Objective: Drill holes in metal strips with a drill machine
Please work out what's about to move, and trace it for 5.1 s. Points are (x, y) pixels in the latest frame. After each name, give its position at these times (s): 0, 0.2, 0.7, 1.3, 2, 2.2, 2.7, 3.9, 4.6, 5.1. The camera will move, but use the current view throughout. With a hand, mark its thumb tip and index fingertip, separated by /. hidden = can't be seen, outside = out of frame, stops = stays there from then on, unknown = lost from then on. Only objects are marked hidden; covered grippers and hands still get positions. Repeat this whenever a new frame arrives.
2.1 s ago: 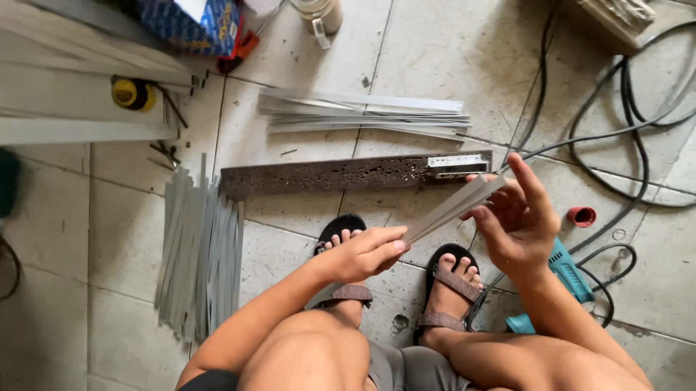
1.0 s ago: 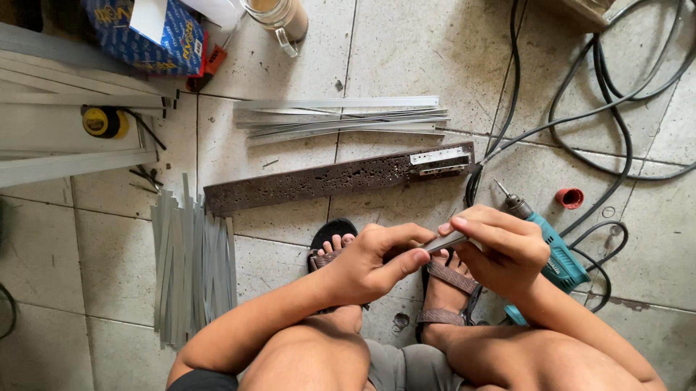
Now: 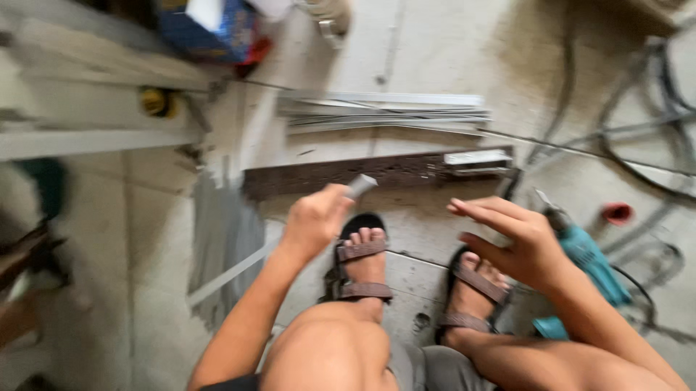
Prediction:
bunch of thin metal strips: (283, 241) (222, 244) (228, 242) (228, 225) (450, 216) (447, 216) (472, 214) (477, 220) (340, 205) (370, 194)
left hand: (342, 204)/(340, 201) (233, 215)/(228, 218) (231, 210)/(228, 212) (236, 210)/(240, 214) (451, 214)/(460, 218) (461, 216)/(465, 222) (474, 214)/(462, 235) (486, 221)/(463, 240) (476, 215)/(452, 214) (418, 196)/(417, 186)
right hand: (464, 238)/(459, 212) (470, 249)/(461, 228) (465, 252)/(455, 234) (473, 242)/(465, 221) (481, 221)/(488, 211) (476, 218)/(491, 195) (471, 213)/(485, 188) (491, 214)/(489, 215) (489, 206)/(480, 208) (493, 185)/(485, 185)

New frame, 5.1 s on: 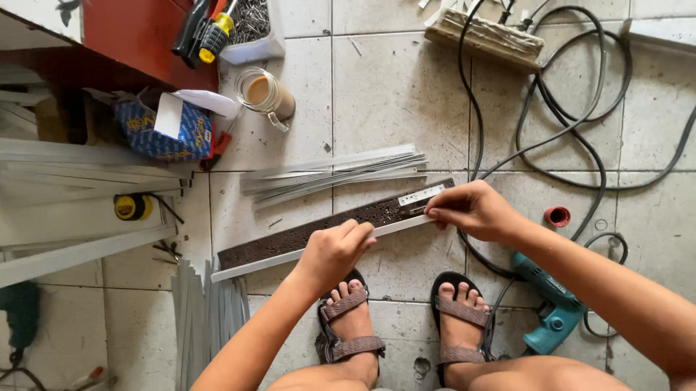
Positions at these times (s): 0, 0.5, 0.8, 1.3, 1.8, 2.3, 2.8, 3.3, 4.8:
bunch of thin metal strips: (329, 247) (352, 234) (354, 225) (354, 222) (351, 225) (354, 225) (358, 223) stops
teal electric drill: (549, 293) (549, 293) (549, 293) (549, 293) (549, 293) (549, 293) (549, 293) (549, 293) (574, 260)
left hand: (371, 238)/(370, 230) (382, 224)/(380, 219) (384, 215)/(382, 213) (388, 211)/(386, 211) (389, 214)/(388, 210) (393, 211)/(391, 204) (396, 212)/(393, 206) (399, 209)/(399, 206) (398, 205)/(390, 210)
right hand: (432, 212)/(425, 214) (445, 197)/(440, 191) (466, 188)/(460, 181) (445, 194)/(443, 188) (444, 188)/(444, 188) (441, 185)/(441, 190) (441, 186)/(442, 192) (442, 187)/(441, 191) (584, 297)/(579, 286)

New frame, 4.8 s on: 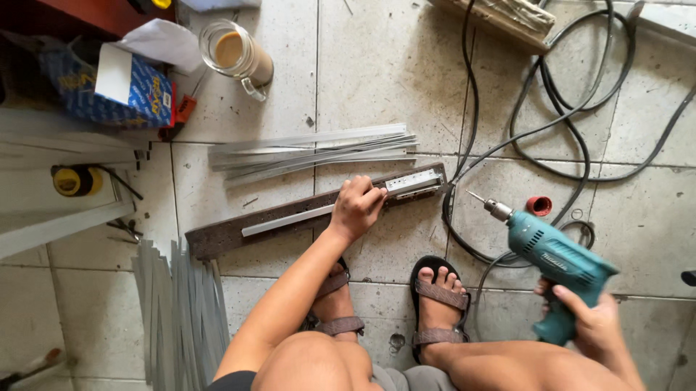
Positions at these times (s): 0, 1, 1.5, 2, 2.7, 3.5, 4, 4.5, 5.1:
teal electric drill: (558, 258) (519, 228) (479, 212) (479, 215) (474, 218) (475, 217) (477, 213) (479, 234) (557, 282)
left hand: (385, 191)/(377, 196) (384, 192)/(376, 197) (384, 190)/(376, 195) (382, 189)/(379, 195) (382, 189)/(379, 194) (384, 190)/(376, 196) (383, 190)/(374, 198) (384, 193)/(374, 200) (366, 192)/(375, 195)
right hand: (557, 287)/(552, 275) (561, 273)/(552, 211) (541, 252)/(496, 199) (552, 258)/(500, 204) (549, 261)/(495, 204) (540, 265)/(490, 203) (521, 240)/(486, 193) (523, 263)/(485, 208) (557, 308)/(548, 299)

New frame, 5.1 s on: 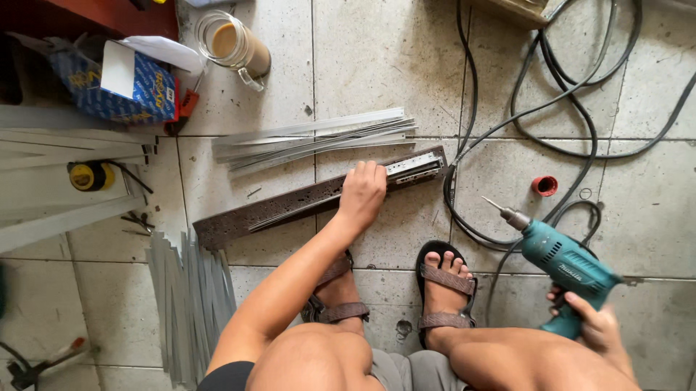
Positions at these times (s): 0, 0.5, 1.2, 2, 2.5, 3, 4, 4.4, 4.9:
bunch of thin metal strips: (344, 195) (350, 196) (250, 181) (313, 233) (407, 222) (410, 219) (418, 236) (416, 235) (330, 217)
teal electric drill: (565, 266) (549, 264) (558, 255) stops
left hand: (367, 179)/(376, 182) (371, 180)/(373, 183) (183, 162)/(195, 167) (418, 215)/(419, 192) (414, 224)/(422, 224) (413, 223)/(420, 224) (427, 245)/(431, 251) (420, 240)/(424, 244) (384, 206)/(387, 200)
right hand: (567, 293)/(557, 285) (540, 287)/(545, 295) (406, 223)/(395, 204) (422, 206)/(416, 205) (420, 217)/(419, 207) (425, 210)/(419, 211) (427, 238)/(428, 238) (427, 236)/(424, 231) (441, 187)/(437, 181)

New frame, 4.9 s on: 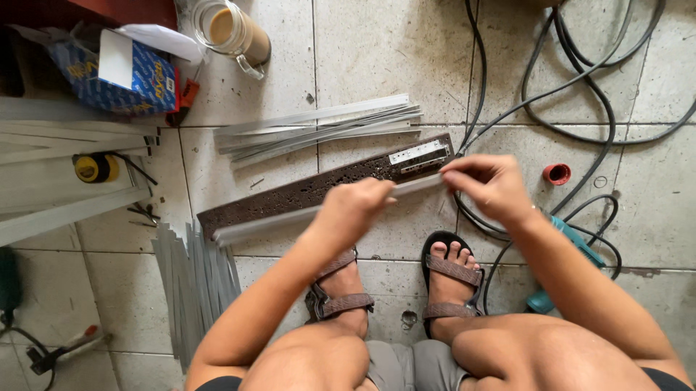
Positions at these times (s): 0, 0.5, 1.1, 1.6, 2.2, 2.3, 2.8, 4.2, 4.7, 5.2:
bunch of thin metal strips: (332, 209) (349, 187) (341, 185) (345, 186) (345, 188) (346, 186) (351, 183) (349, 178) (345, 185) (345, 185)
teal electric drill: (571, 248) (571, 248) (571, 248) (571, 248) (571, 248) (571, 248) (571, 248) (566, 245) (539, 208) (510, 188)
left hand: (388, 198)/(391, 191) (295, 208)/(294, 202) (370, 180)/(369, 176) (373, 179)/(371, 175) (376, 178)/(373, 172) (376, 177)/(373, 171) (392, 173)/(391, 167) (391, 167)/(384, 170) (390, 169)/(383, 172) (389, 168)/(379, 175)
right hand: (447, 178)/(443, 171) (449, 155)/(445, 149) (442, 157)/(437, 150) (440, 156)/(440, 147) (434, 145)/(434, 150) (434, 145)/(434, 150) (434, 144)/(433, 149) (562, 272)/(555, 267) (592, 265)/(582, 194) (568, 232)/(555, 171)

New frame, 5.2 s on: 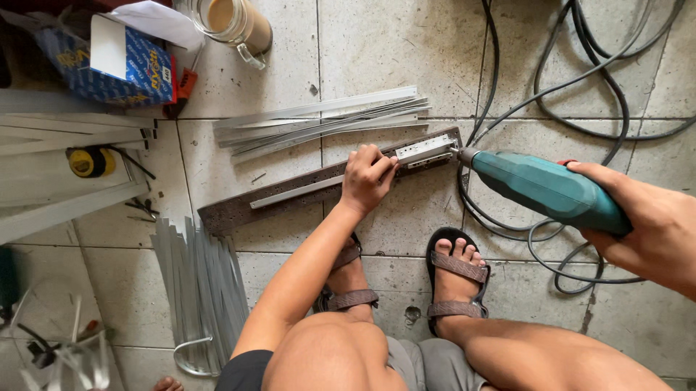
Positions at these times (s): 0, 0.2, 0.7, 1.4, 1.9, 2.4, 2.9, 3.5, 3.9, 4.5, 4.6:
teal electric drill: (544, 190) (543, 187) (503, 173) (497, 173) (497, 175) (492, 175) (492, 175) (491, 170) (487, 185) (613, 244) (593, 247)
right hand: (586, 229)/(575, 167) (583, 221)/(566, 166) (551, 210)/(523, 155) (560, 215)/(521, 156) (558, 216)/(520, 161) (558, 213)/(518, 159) (559, 213)/(520, 158) (548, 212)/(520, 150) (546, 223)/(519, 160) (615, 276)/(619, 265) (596, 277)/(590, 269)

